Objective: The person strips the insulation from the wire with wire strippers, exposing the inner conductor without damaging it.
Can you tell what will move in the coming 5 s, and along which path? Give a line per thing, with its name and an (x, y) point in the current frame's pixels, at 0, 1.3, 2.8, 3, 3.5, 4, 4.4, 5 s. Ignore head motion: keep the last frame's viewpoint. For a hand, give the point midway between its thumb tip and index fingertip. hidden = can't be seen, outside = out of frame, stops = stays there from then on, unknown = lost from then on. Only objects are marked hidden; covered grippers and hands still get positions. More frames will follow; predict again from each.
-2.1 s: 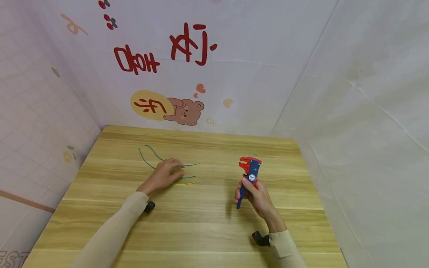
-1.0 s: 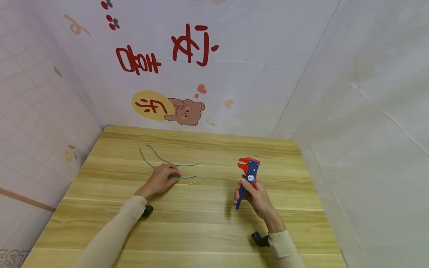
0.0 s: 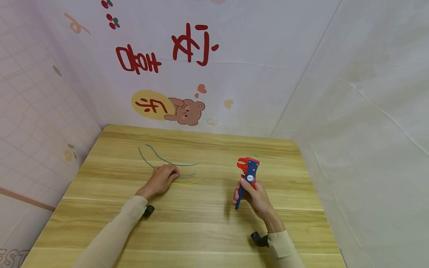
red and blue wire stripper: (249, 178) (245, 181) (238, 179) (237, 178) (232, 175) (228, 174) stops
green wire: (162, 171) (162, 166) (171, 156) (174, 156) (177, 156) (179, 157) (180, 158) (183, 158)
left hand: (177, 177) (175, 170) (180, 158) (182, 158) (186, 158) (188, 159) (189, 160) (194, 160)
right hand: (240, 186) (236, 189) (229, 187) (227, 187) (223, 184) (218, 184) stops

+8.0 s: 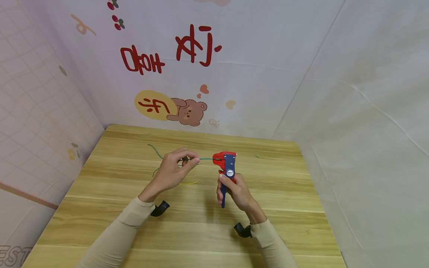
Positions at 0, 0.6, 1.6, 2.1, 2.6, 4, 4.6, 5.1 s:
red and blue wire stripper: (229, 173) (230, 173) (232, 171) (232, 171) (233, 172) (234, 171) (240, 170) (240, 170)
right hand: (219, 184) (220, 185) (223, 182) (223, 183) (224, 183) (226, 182) (230, 181) (230, 181)

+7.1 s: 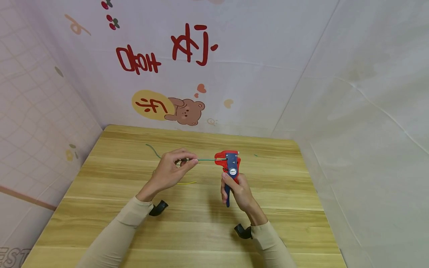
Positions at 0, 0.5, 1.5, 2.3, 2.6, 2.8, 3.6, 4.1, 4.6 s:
red and blue wire stripper: (232, 172) (235, 171) (232, 172) (232, 173) (232, 173) (232, 173) (231, 173) (238, 172) (244, 173)
green wire: (187, 159) (186, 159) (188, 158) (188, 159) (188, 160) (188, 160) (186, 160) (179, 160) (175, 157)
right hand: (222, 184) (226, 182) (223, 184) (222, 185) (222, 185) (222, 184) (222, 185) (229, 183) (235, 184)

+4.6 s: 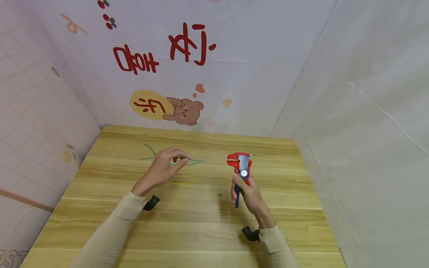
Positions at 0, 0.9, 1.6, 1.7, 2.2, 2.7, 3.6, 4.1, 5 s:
green wire: (173, 158) (168, 167) (165, 171) stops
left hand: (188, 162) (185, 170) (183, 176) (183, 176) (182, 172) (181, 172) (181, 174) (180, 178) (176, 186)

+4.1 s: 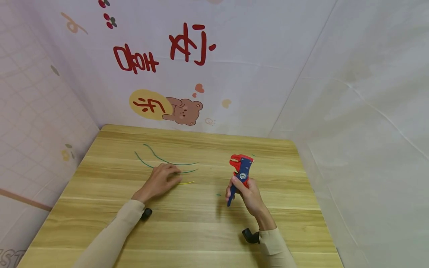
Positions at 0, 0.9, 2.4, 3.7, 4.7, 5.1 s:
red and blue wire stripper: (241, 176) (240, 177) (238, 177) (235, 177) (227, 178) (224, 179)
yellow wire: (172, 183) (172, 183) (169, 182) (174, 166) (185, 165) (185, 166)
left hand: (179, 177) (176, 186) (174, 182) (180, 168) (190, 168) (191, 168)
right hand: (231, 184) (230, 185) (228, 186) (225, 187) (216, 188) (214, 189)

